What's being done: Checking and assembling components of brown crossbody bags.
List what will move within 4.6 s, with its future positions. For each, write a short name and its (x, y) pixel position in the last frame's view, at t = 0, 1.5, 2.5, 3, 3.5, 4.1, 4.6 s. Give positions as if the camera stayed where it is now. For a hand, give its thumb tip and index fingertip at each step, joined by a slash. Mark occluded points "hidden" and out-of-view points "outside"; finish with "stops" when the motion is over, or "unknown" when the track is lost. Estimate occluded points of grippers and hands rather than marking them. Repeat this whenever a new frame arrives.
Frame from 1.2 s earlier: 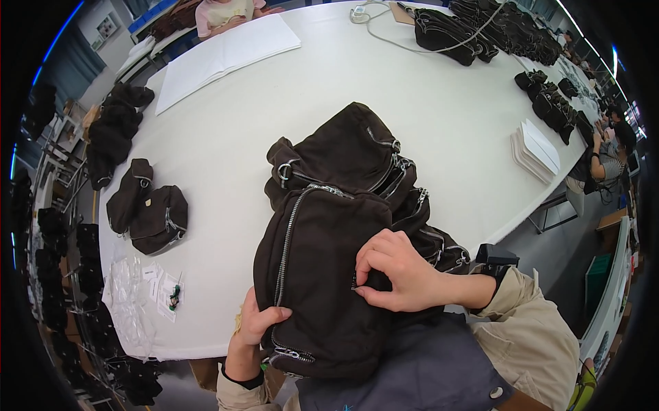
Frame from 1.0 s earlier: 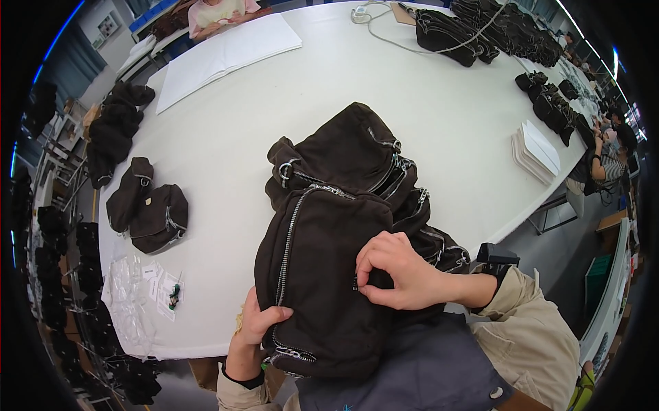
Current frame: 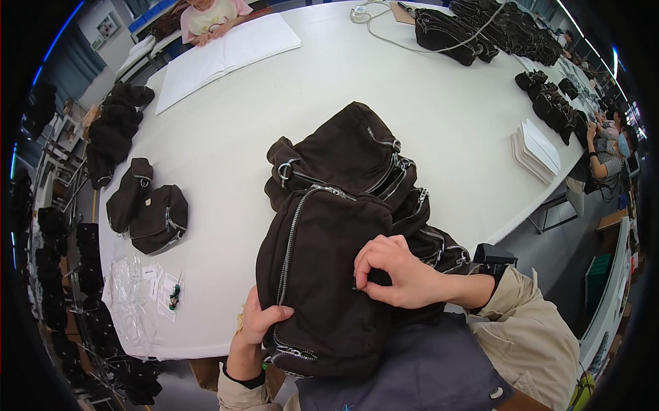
right hand: (371, 288)/(366, 288) (365, 288)/(365, 287) (368, 287)/(363, 286) (365, 286)/(361, 285) (368, 286)/(365, 284) (372, 285)/(368, 282) (388, 294)/(375, 289)

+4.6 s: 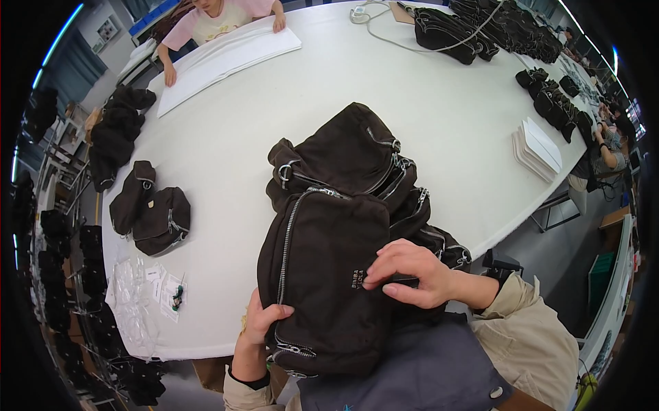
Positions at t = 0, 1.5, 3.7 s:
brown crossbody bag with silver zipper and logo: (324, 281) (325, 280) (328, 120)
left hand: (285, 311)/(297, 278) (283, 307)/(294, 277) (397, 307)/(404, 286)
right hand: (388, 294)/(375, 289) (412, 292)/(389, 291) (373, 318)/(369, 292)

